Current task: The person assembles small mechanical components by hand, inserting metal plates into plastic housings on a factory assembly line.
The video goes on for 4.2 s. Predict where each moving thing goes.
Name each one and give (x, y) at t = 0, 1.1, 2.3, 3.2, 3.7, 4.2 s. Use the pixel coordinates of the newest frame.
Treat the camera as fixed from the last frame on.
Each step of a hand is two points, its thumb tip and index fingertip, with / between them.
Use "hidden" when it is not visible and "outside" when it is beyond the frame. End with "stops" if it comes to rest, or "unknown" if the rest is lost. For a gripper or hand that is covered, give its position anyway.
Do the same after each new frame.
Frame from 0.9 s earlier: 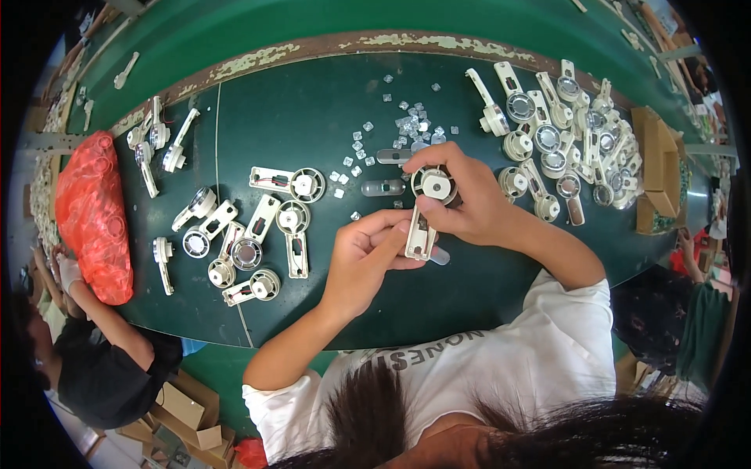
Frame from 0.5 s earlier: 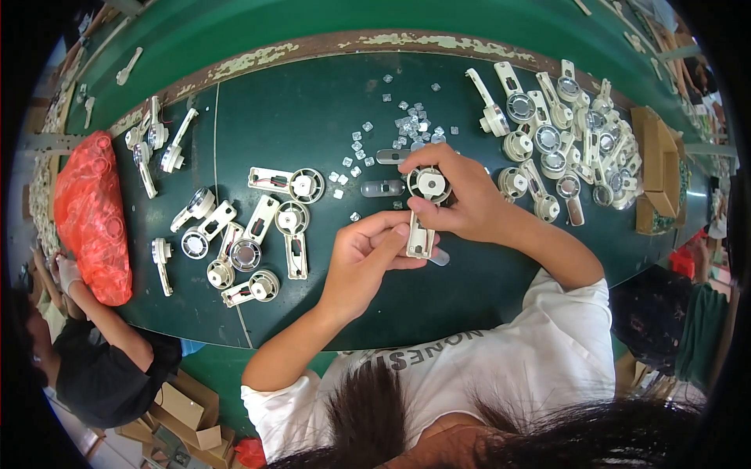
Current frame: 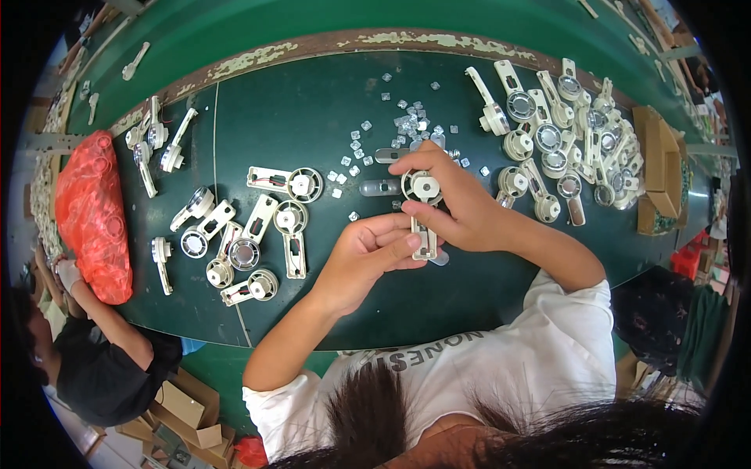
oval silver metal plate: (381, 188) (381, 188) (381, 188) (381, 188) (379, 184) (402, 204)
left hand: (417, 235)/(430, 226) (410, 225)/(413, 218) (434, 264)/(424, 259) (423, 257)/(422, 248) (362, 211)/(363, 191) (397, 220)/(387, 204)
right hand: (410, 208)/(398, 171) (417, 199)/(412, 179) (427, 208)/(421, 183) outside (412, 151)/(405, 139) (436, 208)/(441, 200)

